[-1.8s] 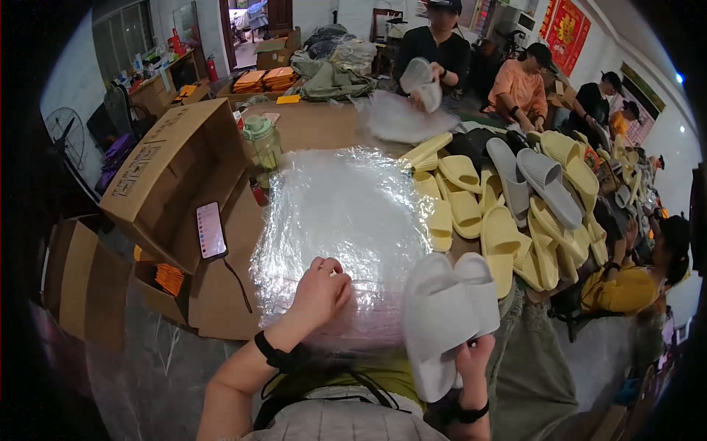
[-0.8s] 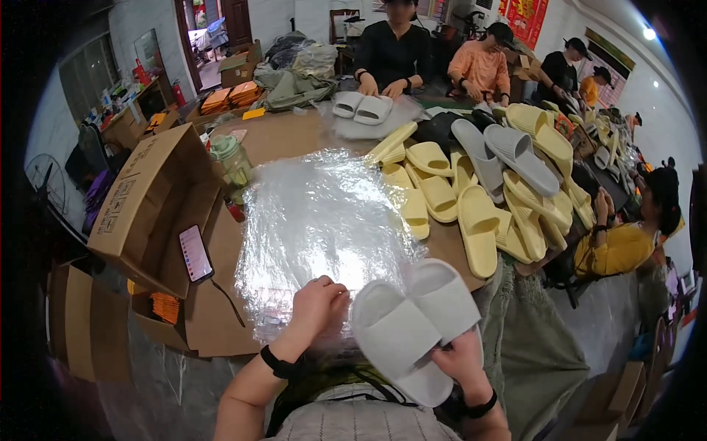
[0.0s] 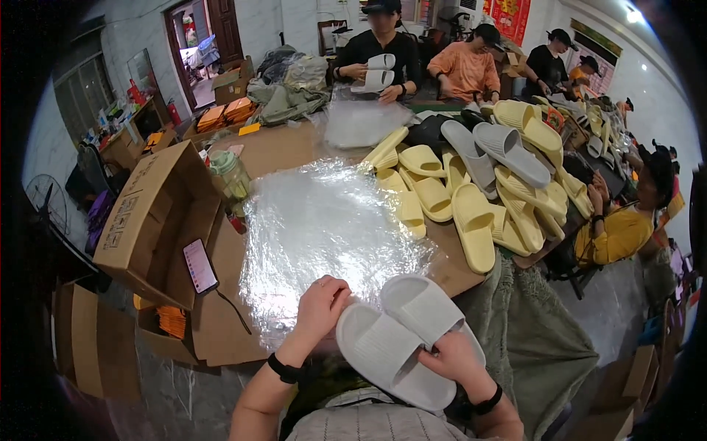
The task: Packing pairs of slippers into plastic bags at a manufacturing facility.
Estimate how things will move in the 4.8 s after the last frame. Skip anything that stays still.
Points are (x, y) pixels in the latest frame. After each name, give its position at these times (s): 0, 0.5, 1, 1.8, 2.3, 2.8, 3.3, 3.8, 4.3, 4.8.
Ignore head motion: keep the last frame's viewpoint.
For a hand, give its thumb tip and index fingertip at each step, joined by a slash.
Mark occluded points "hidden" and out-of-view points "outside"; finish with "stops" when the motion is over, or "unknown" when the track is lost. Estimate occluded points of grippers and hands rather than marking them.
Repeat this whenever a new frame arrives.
pair of light gray slippers: (407, 336) (387, 325) (363, 281) (358, 267) stops
clear plastic bag: (329, 256) (334, 251) (349, 258) stops
left hand: (349, 294)/(347, 291) (356, 318)/(361, 306) (369, 334)/(373, 331) (301, 282)/(295, 255) (308, 286)/(299, 260) (309, 287)/(298, 261) stops
right hand: (418, 353)/(427, 345) (380, 327)/(396, 329) (357, 288)/(369, 292) (391, 357)/(382, 335) unknown

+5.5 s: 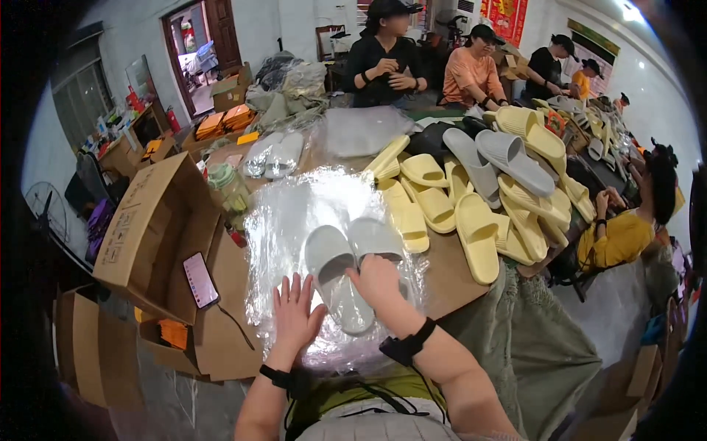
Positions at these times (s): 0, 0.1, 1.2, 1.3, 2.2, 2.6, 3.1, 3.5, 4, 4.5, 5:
yellow slipper: (407, 220) (407, 220) (407, 220) (407, 220) (408, 215) (446, 164) (366, 199) (380, 231) (402, 221) (387, 261) (420, 273)
yellow slipper: (391, 192) (391, 192) (391, 192) (391, 192) (391, 192) (427, 261) (361, 283) (370, 279) (371, 265) (345, 287) (378, 294)
left hand: (323, 306)/(308, 278) (325, 307)/(309, 277) (310, 313)/(285, 279) (313, 313)/(288, 278) (328, 309)/(301, 280) (328, 308)/(301, 277) (329, 306)/(300, 278) (331, 306)/(304, 279) (332, 305)/(306, 278) (308, 302)/(300, 276) (283, 298)/(257, 274)
right hand: (348, 270)/(368, 272) (349, 266)/(368, 269) (496, 355)/(504, 355) (500, 347)/(507, 346) (409, 229)/(417, 209) (472, 148)/(460, 155) (388, 193)/(390, 199) (384, 264)/(381, 240) (396, 254)/(407, 254) (365, 277)/(379, 281) (401, 296)/(412, 301)

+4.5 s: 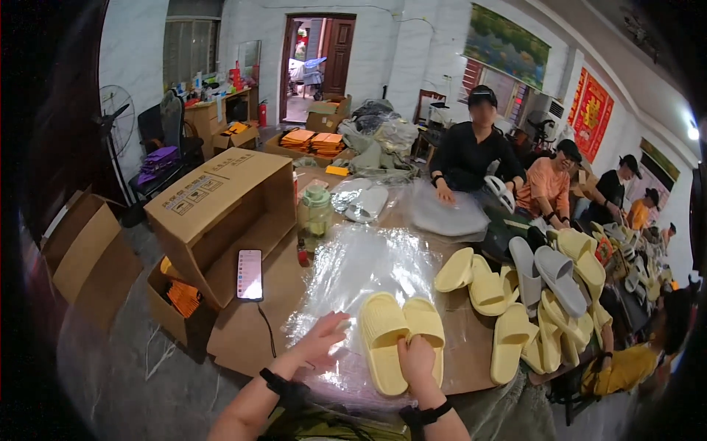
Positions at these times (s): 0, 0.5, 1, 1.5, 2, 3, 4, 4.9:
yellow slipper: (425, 333) (453, 352) (473, 375) (479, 384) (449, 341) (420, 345) stops
yellow slipper: (384, 342) (410, 357) (433, 379) (434, 391) (395, 352) (372, 341) stops
left hand: (343, 341)/(345, 316) (323, 328)/(307, 298) (327, 351)/(324, 318) (365, 377)/(369, 351) (366, 381)/(368, 346) (356, 380)/(362, 348) stops
right hand: (401, 340)/(411, 347) (427, 366)/(434, 373) (451, 388)/(453, 395) (452, 402)/(455, 409) (419, 366)/(425, 367) (389, 343)/(398, 354) stops

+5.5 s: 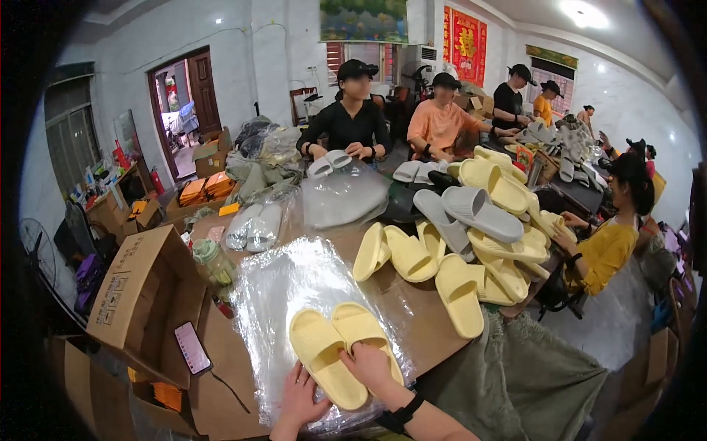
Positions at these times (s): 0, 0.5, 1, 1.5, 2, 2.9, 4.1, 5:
yellow slipper: (366, 340) (392, 337) (434, 362) (430, 358) (424, 377) (424, 372) (368, 334) (362, 330)
yellow slipper: (326, 357) (350, 355) (391, 380) (386, 386) (383, 412) (385, 407) (328, 351) (325, 350)
clear plastic bag: (309, 322) (309, 322) (316, 327) (315, 335) (310, 335) (317, 338) (333, 347) (333, 338)
left hand: (333, 398)/(319, 369) (329, 397)/(320, 366) (330, 393)/(323, 368) (327, 381)/(326, 376) (330, 359)/(329, 352) (361, 383)/(366, 368) (371, 440)/(378, 415) (323, 389)/(295, 359)
right hand: (340, 352)/(356, 357) (372, 358)/(383, 365) (413, 386)/(422, 388) (411, 390)/(418, 382) (408, 411)/(412, 399) (401, 404)/(411, 403) (370, 351)/(366, 350) (335, 341)/(349, 342)

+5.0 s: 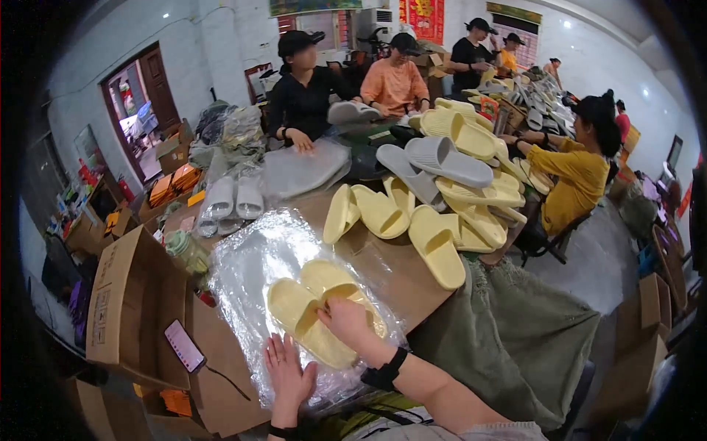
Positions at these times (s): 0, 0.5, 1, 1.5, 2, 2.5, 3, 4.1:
yellow slipper: (342, 295) (472, 312) hidden hidden hidden hidden hidden hidden
yellow slipper: (309, 322) (460, 321) hidden hidden hidden hidden hidden hidden
clear plastic bag: (315, 309) (469, 328) hidden hidden hidden hidden hidden hidden
yellow slipper: (341, 214) (341, 214) (341, 214) (341, 214) (340, 214) (360, 159) (293, 221) (304, 306)
yellow slipper: (380, 213) (380, 213) (380, 213) (380, 213) (380, 213) (339, 262) (321, 315) (275, 309)
right hand: (318, 311)/(332, 310) (459, 327)/(448, 324) (493, 347)/(488, 353) (432, 251)/(442, 235) (344, 235)/(335, 223) (393, 170)/(394, 147) (312, 235)/(292, 211) (305, 298)/(291, 290)

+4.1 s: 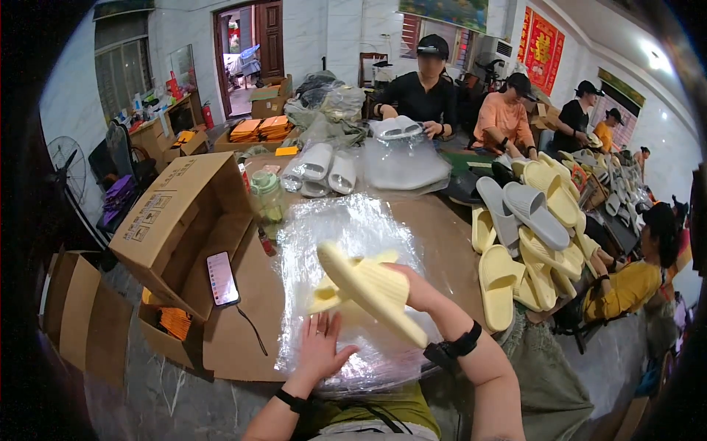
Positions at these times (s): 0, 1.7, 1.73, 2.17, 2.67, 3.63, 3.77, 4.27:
yellow slipper: (370, 292) (343, 287) (343, 287) (343, 287) (346, 284) (392, 308) (416, 310) (476, 350)
yellow slipper: (342, 284) (392, 267) (393, 268) (386, 255) (376, 253) (425, 285) (448, 285) (496, 321)
right hand: (375, 286)/(364, 273) (424, 287)/(434, 265) (427, 289)/(435, 271) (405, 274)/(415, 261) (361, 289)/(381, 266) (410, 302)/(416, 300) (435, 310)/(439, 308) (486, 349)/(490, 338)

